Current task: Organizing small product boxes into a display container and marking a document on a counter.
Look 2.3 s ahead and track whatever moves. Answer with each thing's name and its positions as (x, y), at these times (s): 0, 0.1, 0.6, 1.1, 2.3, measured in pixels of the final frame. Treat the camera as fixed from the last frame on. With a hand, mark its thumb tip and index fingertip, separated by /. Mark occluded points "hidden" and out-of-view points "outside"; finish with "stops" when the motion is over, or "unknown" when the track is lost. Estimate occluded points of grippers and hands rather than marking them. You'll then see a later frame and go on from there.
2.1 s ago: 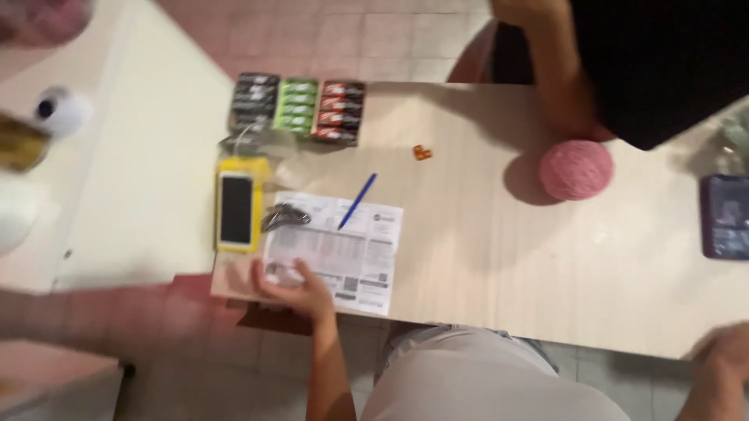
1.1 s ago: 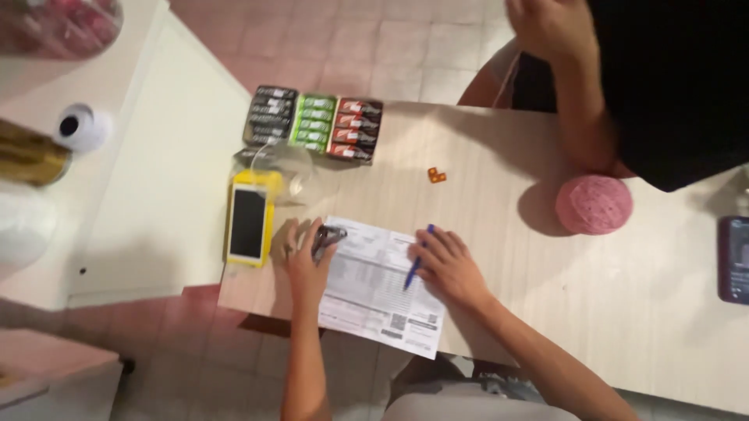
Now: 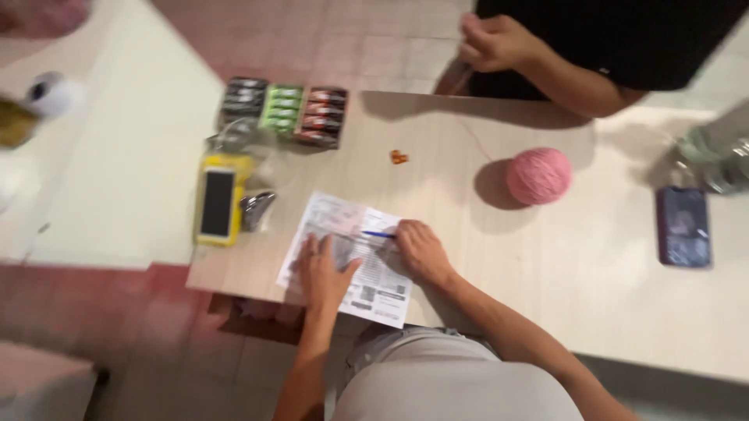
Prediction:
printed white paper document: (351, 258) (348, 264) (348, 261) (349, 256) outside
blue pen: (386, 236) (388, 235) (388, 225) (388, 223) (576, 405)
left hand: (360, 264)/(328, 236) (359, 267)/(329, 238) (349, 280)/(326, 252) (339, 276)/(337, 257) outside
right hand: (393, 242)/(394, 236) (394, 242)/(397, 235) (380, 243)/(395, 226) (380, 242)/(396, 226) (536, 409)/(526, 356)

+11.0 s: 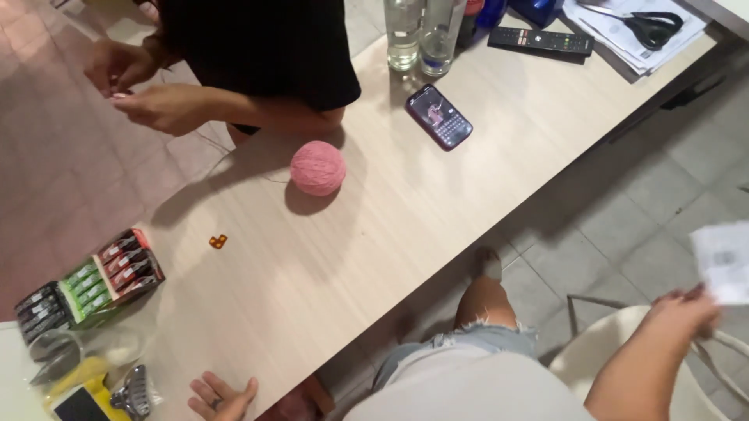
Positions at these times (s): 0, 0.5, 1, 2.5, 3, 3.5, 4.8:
printed white paper document: (723, 262) (719, 6) (647, 24) hidden hidden hidden hidden
smartphone in purple case: (439, 116) (439, 116) (439, 116) (414, 155) (404, 171) stops
right hand: (709, 300)/(715, 295) (741, 64)/outside (731, 26)/outside (415, 189)/(426, 140) (405, 203)/(414, 163) (405, 203)/(414, 168) (431, 206)/(429, 188)

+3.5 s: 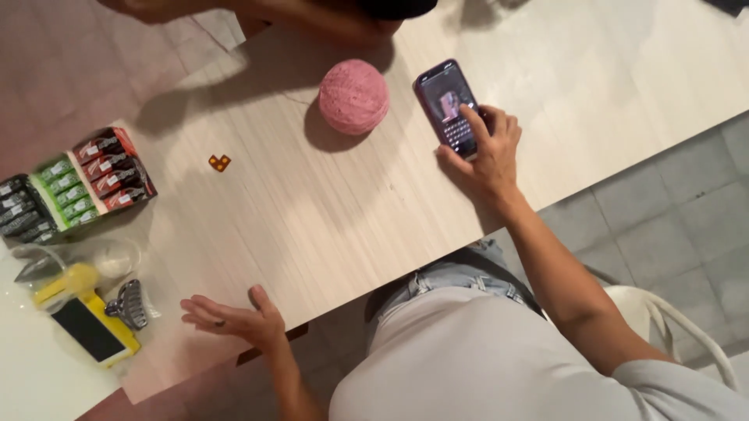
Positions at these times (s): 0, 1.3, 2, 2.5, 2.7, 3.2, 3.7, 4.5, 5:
left hand: (252, 287)/(195, 300) (465, 147)/(451, 132) (464, 147)/(449, 126) (462, 149)/(451, 132) (463, 148)/(450, 133) (463, 148)/(448, 133) (464, 147)/(449, 132) (465, 147)/(444, 137) (461, 152)/(437, 138)
right hand: (440, 149)/(462, 107) (469, 159)/(472, 136) (467, 153)/(464, 121) (470, 149)/(471, 124) (472, 151)/(475, 127) (467, 154)/(462, 131) (473, 157)/(470, 141) (464, 139)/(470, 103) (473, 140)/(497, 91)

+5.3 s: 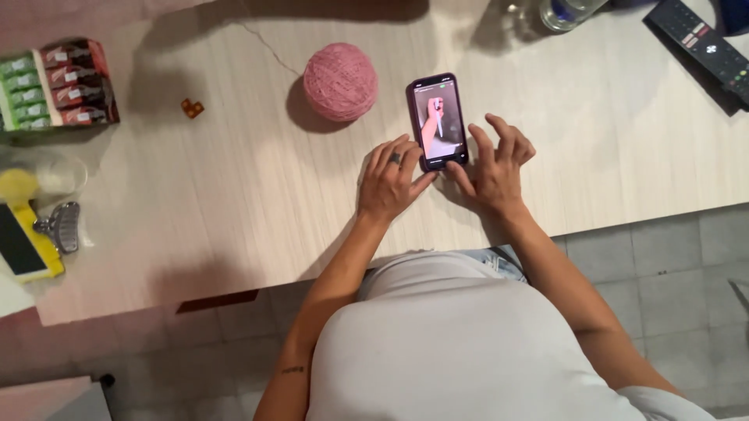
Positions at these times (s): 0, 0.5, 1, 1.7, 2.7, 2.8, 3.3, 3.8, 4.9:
smartphone in purple case: (439, 122) (439, 122) (439, 122) (438, 125) (437, 126) (436, 129) (428, 133) (434, 128) (440, 121)
left hand: (439, 172)/(420, 151) (437, 171)/(420, 151) (437, 169)/(422, 151) (259, 257)/(241, 248) (202, 306)/(189, 291) (177, 305)/(179, 288) (126, 267)/(154, 273) (127, 260)/(151, 270) (130, 257)/(156, 263)
right hand: (445, 165)/(470, 127) (446, 160)/(482, 114) (428, 181)/(458, 114) (437, 189)/(457, 145) (414, 182)/(448, 141) (415, 184)/(446, 146) (401, 188)/(438, 146) (408, 180)/(445, 143) (417, 181)/(452, 147)

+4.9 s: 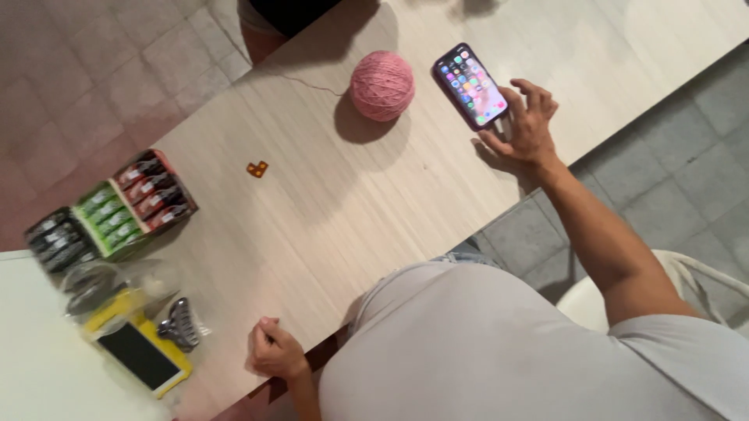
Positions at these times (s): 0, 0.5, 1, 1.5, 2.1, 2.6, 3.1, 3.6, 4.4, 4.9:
red and black gum display box: (154, 192) (152, 193) (164, 175) (210, 209) (314, 230) stops
red and black gum pack: hidden hidden hidden hidden hidden (291, 212) (296, 219) (346, 168) (329, 169) (310, 177)
red and black gum pack: hidden hidden hidden hidden hidden hidden hidden (322, 237) (323, 233) (300, 233)
left hand: (258, 321)/(277, 322) (197, 243)/(184, 223) (174, 191)/(171, 189) (228, 230)/(233, 230) (320, 273)/(320, 267) (304, 236)/(298, 225) (306, 242)/(305, 228) (320, 250)/(308, 230) (324, 245)/(318, 231) (298, 247)/(292, 240)
right hand: (482, 137)/(501, 93) (494, 136)/(496, 128) (494, 132)/(514, 94) (472, 159)/(485, 139) (347, 219)/(329, 204) (345, 228)/(323, 200) (342, 231)/(317, 207) (361, 159)/(353, 150) (346, 154)/(346, 144) (419, 134)/(391, 188)

